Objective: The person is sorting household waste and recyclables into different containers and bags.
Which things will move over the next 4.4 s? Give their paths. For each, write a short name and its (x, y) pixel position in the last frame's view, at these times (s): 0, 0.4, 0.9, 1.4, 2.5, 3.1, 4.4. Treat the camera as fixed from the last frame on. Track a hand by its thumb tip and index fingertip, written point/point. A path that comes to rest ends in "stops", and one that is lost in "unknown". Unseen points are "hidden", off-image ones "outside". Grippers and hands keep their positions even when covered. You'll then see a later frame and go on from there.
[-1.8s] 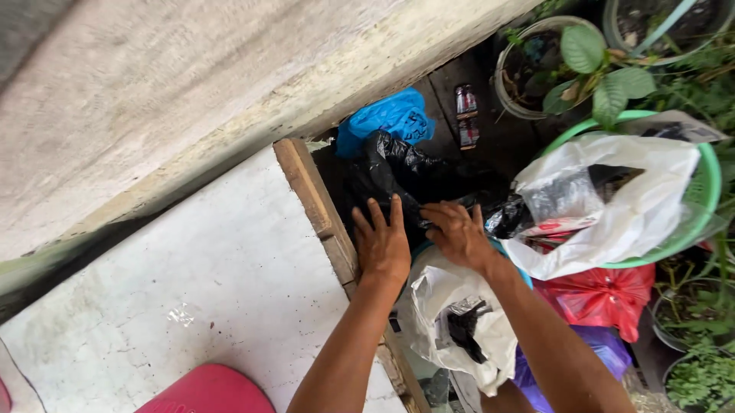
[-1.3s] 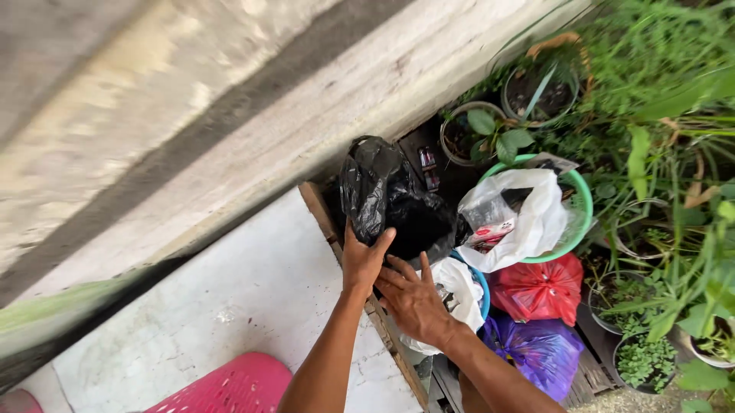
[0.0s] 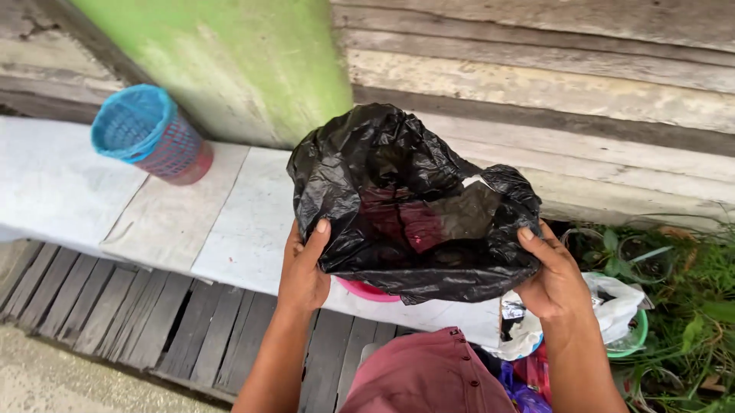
black plastic bag: (409, 206) (382, 234) (385, 227) (386, 225) (393, 224) (387, 233) (379, 248)
left hand: (326, 222)/(325, 197) (309, 241)/(316, 236) (340, 265)/(334, 263) (345, 272)/(347, 270) (367, 275)/(367, 272) (357, 292)/(353, 289) (347, 202)/(343, 185)
right hand: (522, 234)/(519, 214) (463, 230)/(468, 219) (455, 226)/(455, 226) (453, 242)/(453, 236) (459, 248)/(454, 243) (452, 254)/(452, 251) (450, 224)/(453, 223)

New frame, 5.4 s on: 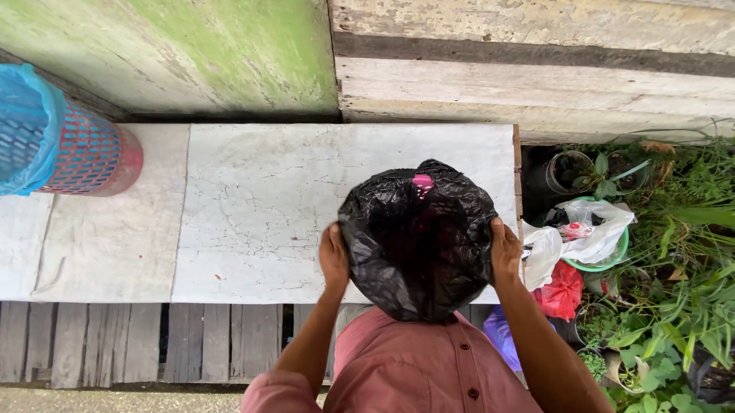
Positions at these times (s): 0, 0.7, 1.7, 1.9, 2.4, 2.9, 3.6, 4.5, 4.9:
black plastic bag: (417, 242) (422, 240) (416, 234) (417, 237) (416, 237) (420, 242) (421, 233) (418, 225) (427, 242)
pink perforated waste basket: (418, 242) (426, 244) (429, 245) (430, 247) (427, 248) (430, 250) (430, 242) (427, 237) (432, 250)
left hand: (334, 227)/(336, 223) (381, 272)/(366, 234) (364, 263)/(335, 240) (361, 263)/(334, 241) (360, 262)/(331, 238) (366, 267)/(335, 241) (365, 267)/(336, 237) (374, 262)/(325, 251) (355, 263)/(330, 229)
right hand: (496, 220)/(487, 224) (443, 282)/(437, 259) (384, 263)/(373, 249) (387, 265)/(378, 254) (395, 239)/(394, 221) (389, 257)/(380, 235) (398, 268)/(382, 249) (401, 262)/(370, 250) (399, 259)/(371, 245)

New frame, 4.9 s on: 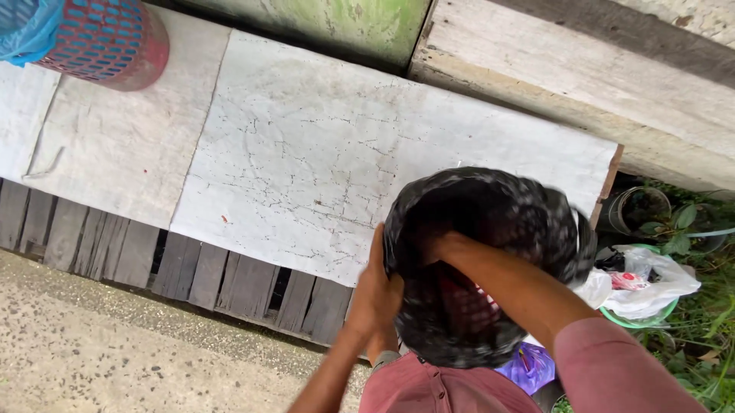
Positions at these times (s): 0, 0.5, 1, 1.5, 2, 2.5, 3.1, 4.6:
black plastic bag: (482, 262) (469, 236) (453, 244) (455, 248) (459, 249) (461, 256) (454, 254) (467, 235)
pink perforated waste basket: (480, 266) (466, 244) (452, 248) (453, 250) (456, 252) (458, 258) (451, 256) (461, 249)
left hand: (395, 274)/(374, 222) (396, 253)/(349, 202) (367, 222)/(366, 174) (371, 218)/(373, 172) (372, 222)/(374, 174) (372, 219)/(373, 172) (370, 221)/(372, 171) (396, 233)/(373, 205)
right hand: (435, 260)/(406, 232) (448, 252)/(421, 225) (415, 257)/(404, 239) (404, 250)/(392, 225) (400, 252)/(387, 221) (416, 250)/(395, 215) (435, 241)/(421, 209) (529, 259)/(561, 236)

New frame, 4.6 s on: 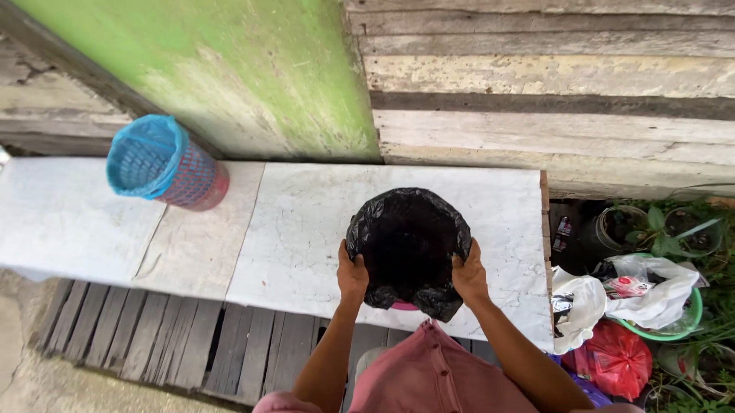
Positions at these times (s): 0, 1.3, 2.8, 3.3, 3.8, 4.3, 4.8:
black plastic bag: (408, 250) (387, 266) (340, 242) (248, 197) (229, 171) (232, 170) (233, 160)
pink perforated waste basket: (407, 262) (401, 274) (362, 247) (277, 211) (258, 191) (258, 191) (253, 187)
left hand: (360, 257)/(343, 242) (348, 277)/(335, 260) (301, 272)/(295, 252) (219, 225)/(216, 210) (205, 198)/(201, 186) (204, 192)/(202, 187) (248, 214)/(266, 217)
right hand: (456, 259)/(475, 239) (436, 268)/(460, 248) (379, 265)/(391, 249) (287, 206)/(294, 198) (260, 183)/(268, 175) (264, 184)/(282, 179) (294, 203)/(309, 202)

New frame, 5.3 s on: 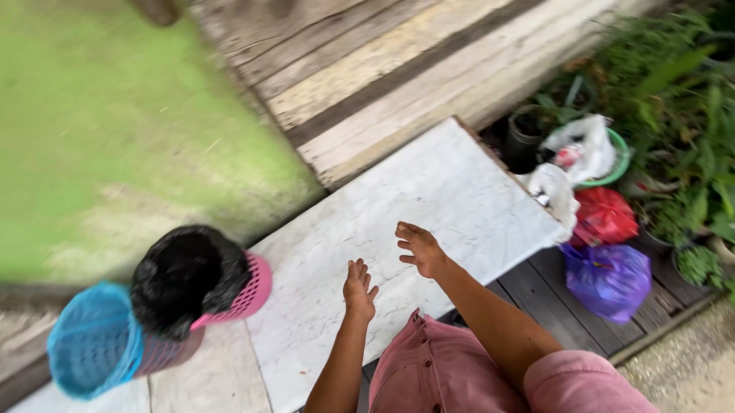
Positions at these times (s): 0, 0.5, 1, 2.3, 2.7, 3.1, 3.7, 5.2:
blue plastic basket of rubbish: hidden hidden hidden (598, 169) (598, 169) (583, 176) (590, 188) (597, 194)
white plastic bag with foil and dark waste: (550, 198) (550, 198) (550, 198) (550, 198) (550, 198) (550, 197) (575, 197) (659, 157)
left hand: (350, 262)/(360, 260) (440, 228)/(443, 233) (468, 217)/(469, 227) (534, 156)/(523, 166) (504, 176)/(492, 189) (503, 182)/(495, 196) (521, 182)/(510, 195) (544, 133)/(546, 150)
right hand: (398, 229)/(399, 225) (521, 217)/(512, 217) (568, 235)/(560, 235) (598, 224)/(593, 232) (567, 241)/(563, 252) (561, 230)/(557, 238) (583, 233)/(578, 233) (698, 208)/(688, 205)

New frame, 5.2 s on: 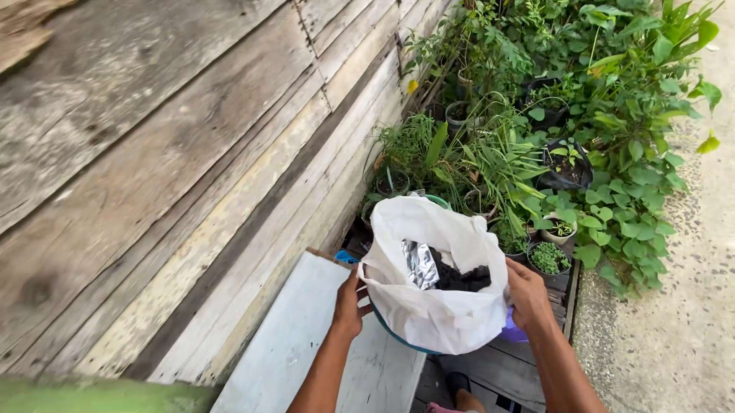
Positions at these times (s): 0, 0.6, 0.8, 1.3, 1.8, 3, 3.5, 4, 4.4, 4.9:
blue plastic basket of rubbish: (430, 296) (351, 389) (343, 394) (336, 369) (350, 372) stops
white plastic bag with foil and dark waste: (435, 274) (340, 383) (329, 395) (321, 373) (325, 344) (338, 393) outside outside outside outside
left hand: (355, 270)/(371, 274) (267, 394)/(285, 384) outside/(276, 408) outside outside/(277, 412) (291, 390)/(290, 381) outside/(256, 402) outside outside outside
right hand: (501, 266)/(495, 260) (405, 314)/(400, 310) (380, 315)/(379, 311) (348, 304)/(347, 303) (352, 294)/(352, 290) (360, 333)/(352, 320) (356, 323)/(349, 313) (314, 364)/(305, 356) outside outside

